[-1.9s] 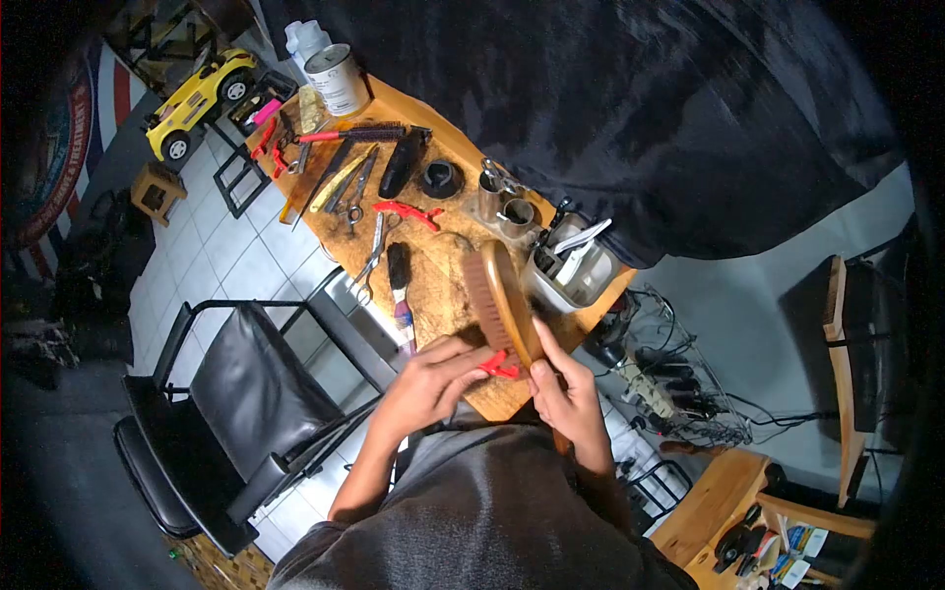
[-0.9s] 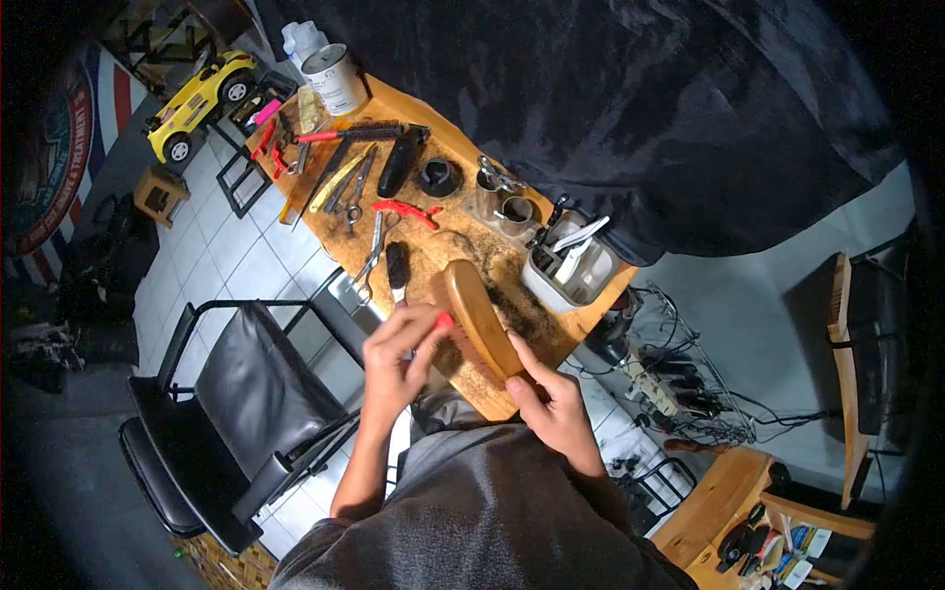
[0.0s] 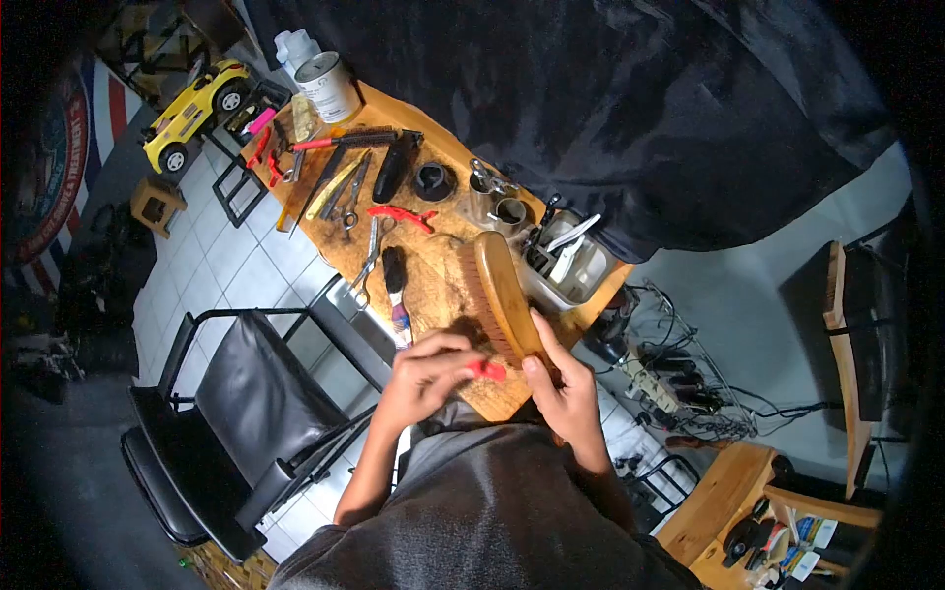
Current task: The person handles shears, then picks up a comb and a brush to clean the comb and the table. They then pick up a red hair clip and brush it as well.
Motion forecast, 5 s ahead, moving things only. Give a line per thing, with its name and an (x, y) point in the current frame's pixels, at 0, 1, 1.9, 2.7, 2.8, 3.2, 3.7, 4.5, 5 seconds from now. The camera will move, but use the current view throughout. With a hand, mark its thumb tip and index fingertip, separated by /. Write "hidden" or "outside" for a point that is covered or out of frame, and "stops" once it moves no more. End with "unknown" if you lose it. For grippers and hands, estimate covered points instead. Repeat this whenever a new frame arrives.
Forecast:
wooden bristle brush: (501, 302) (475, 338) (497, 300) (478, 328) (470, 338) (493, 309) (485, 321) (512, 304) (502, 300)
red hair clip: (486, 369) (415, 308) (491, 372) (447, 335) (414, 302) (478, 358) (496, 387) (480, 340) (501, 372)
left hand: (470, 373)/(479, 356) (429, 325)/(435, 318) (480, 362)/(489, 355) (442, 338)/(445, 322) (430, 325)/(433, 313) (474, 360)/(486, 338) (496, 379)/(502, 356) (490, 358)/(485, 324) (506, 398)/(514, 356)
right hand: (529, 361)/(535, 320) (516, 393)/(517, 350) (517, 363)/(526, 319) (512, 384)/(516, 338) (510, 392)/(511, 348) (519, 371)/(524, 328) (518, 383)/(521, 342) (535, 366)/(542, 323) (526, 365)/(532, 321)

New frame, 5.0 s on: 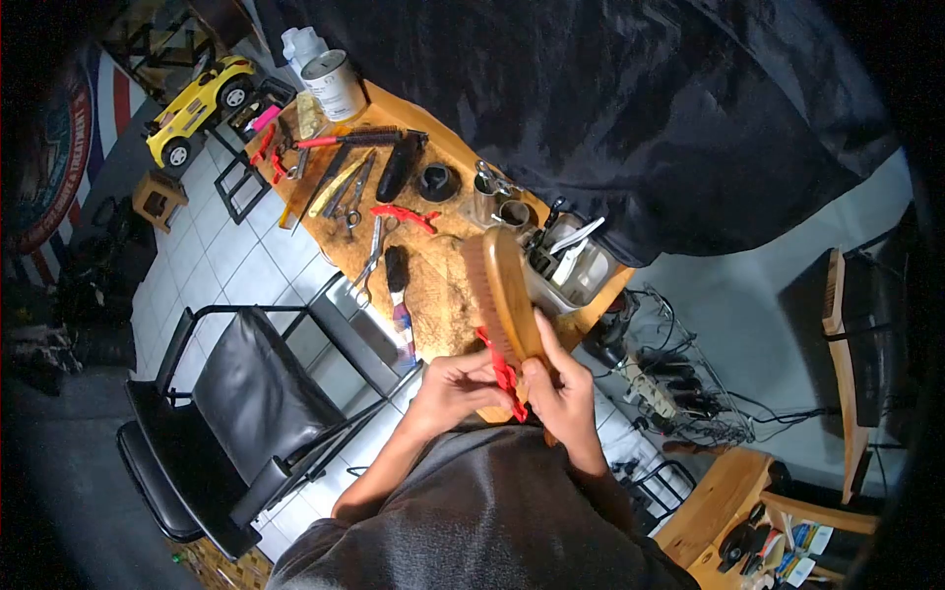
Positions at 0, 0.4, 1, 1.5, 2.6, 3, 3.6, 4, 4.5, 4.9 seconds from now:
wooden bristle brush: (505, 301) (479, 334) (480, 336) (510, 309) (490, 335) (502, 321) (534, 310) (540, 311) (550, 312) (454, 343)
red hair clip: (502, 373) (450, 338) (426, 316) (474, 333) (458, 339) (467, 337) (477, 362) (462, 353) (462, 351) (442, 367)
left hand: (507, 399)/(515, 358) (463, 353)/(452, 306) (441, 327)/(434, 299) (475, 357)/(480, 320) (473, 367)/(477, 343) (466, 337)/(471, 312) (476, 366)/(468, 314) (439, 353)/(447, 332) (443, 389)/(447, 385) (433, 384)/(441, 382)
right hand: (528, 366)/(534, 323) (521, 386)/(522, 342) (518, 391)/(520, 347) (536, 374)/(539, 333) (524, 387)/(521, 349) (533, 374)/(533, 332) (512, 366)/(526, 338) (507, 371)/(518, 344) (526, 378)/(528, 353) (490, 376)/(502, 347)

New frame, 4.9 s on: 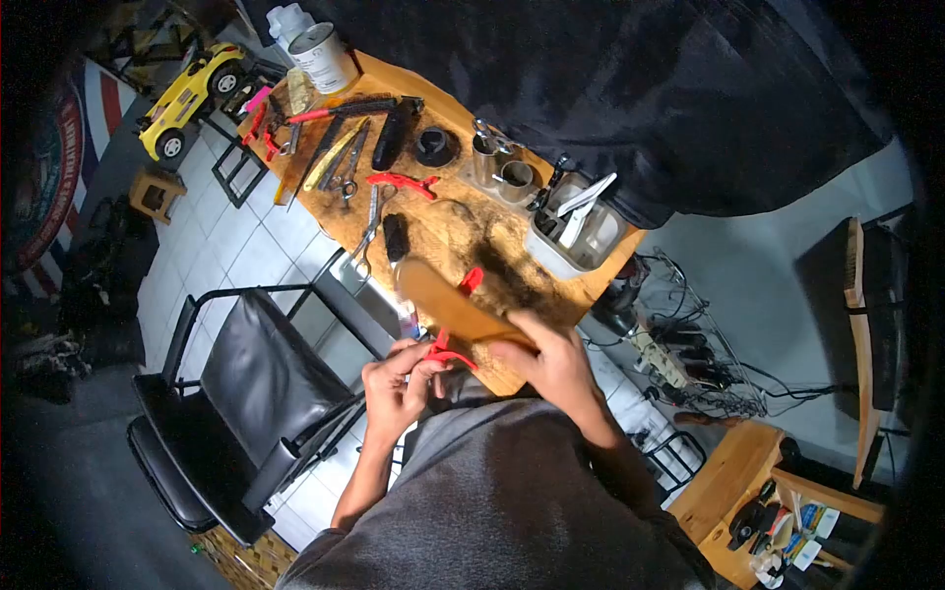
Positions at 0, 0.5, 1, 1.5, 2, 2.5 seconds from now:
wooden bristle brush: (456, 311) (414, 316) (426, 315) (437, 318) (491, 250) (505, 239)
red hair clip: (444, 338) (435, 341) (437, 354) (429, 270) (433, 301) (456, 318)
left hand: (436, 356)/(444, 354) (428, 362)/(436, 362) (428, 355)/(440, 351) (435, 343)/(442, 334) (420, 338)/(447, 322) (421, 340)/(460, 334)
right hand: (496, 346)/(508, 315) (471, 347)/(476, 321) (474, 358)/(485, 321) (484, 363)/(493, 334) (512, 310)/(522, 286) (523, 301)/(529, 279)

